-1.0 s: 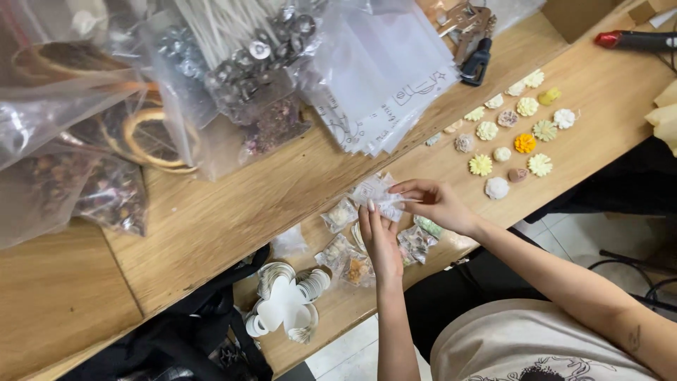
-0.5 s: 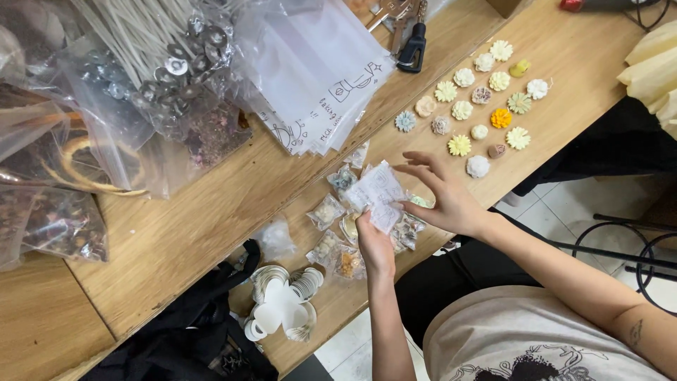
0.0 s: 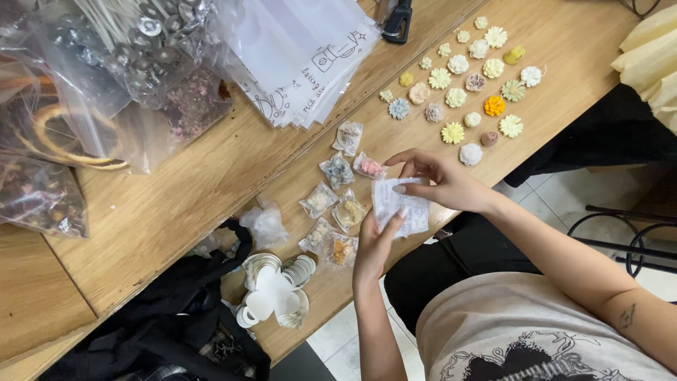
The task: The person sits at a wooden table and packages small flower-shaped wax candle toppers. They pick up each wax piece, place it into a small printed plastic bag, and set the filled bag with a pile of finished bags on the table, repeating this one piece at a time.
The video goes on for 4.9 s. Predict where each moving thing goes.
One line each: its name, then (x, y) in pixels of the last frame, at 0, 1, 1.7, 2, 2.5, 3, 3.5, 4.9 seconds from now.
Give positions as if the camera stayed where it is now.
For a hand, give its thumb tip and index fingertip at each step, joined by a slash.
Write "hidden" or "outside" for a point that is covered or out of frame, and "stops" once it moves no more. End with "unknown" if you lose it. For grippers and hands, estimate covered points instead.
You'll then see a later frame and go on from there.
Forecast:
small printed plastic bag: (400, 206) (462, 201) (501, 184) (507, 184) (494, 189) (465, 203) (404, 256) (395, 257)
small cream wax flower: hidden hidden (487, 190) hidden hidden hidden (383, 123) hidden
left hand: (400, 213)/(401, 199) (457, 216)/(430, 197) (493, 198)/(469, 188) (475, 199)/(473, 187) (468, 205)/(458, 197) (434, 216)/(421, 205) (385, 278)/(371, 271) (376, 278)/(363, 273)
right hand: (404, 194)/(386, 169) (466, 173)/(465, 171) (522, 160)/(513, 156) (522, 172)/(502, 173) (510, 191)/(495, 183) (485, 197)/(470, 183) (391, 129)/(380, 118) (368, 128)/(359, 110)

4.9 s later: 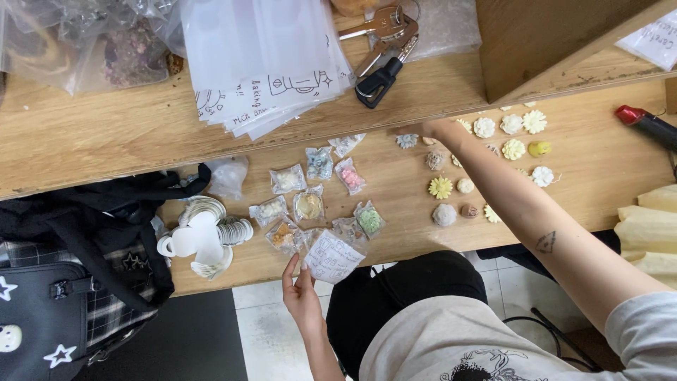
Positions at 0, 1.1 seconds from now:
small printed plastic bag: (332, 257) (360, 225)
left hand: (304, 265)/(297, 254) (351, 226)/(325, 212)
right hand: (384, 125)/(386, 103) (385, 237)/(379, 204)

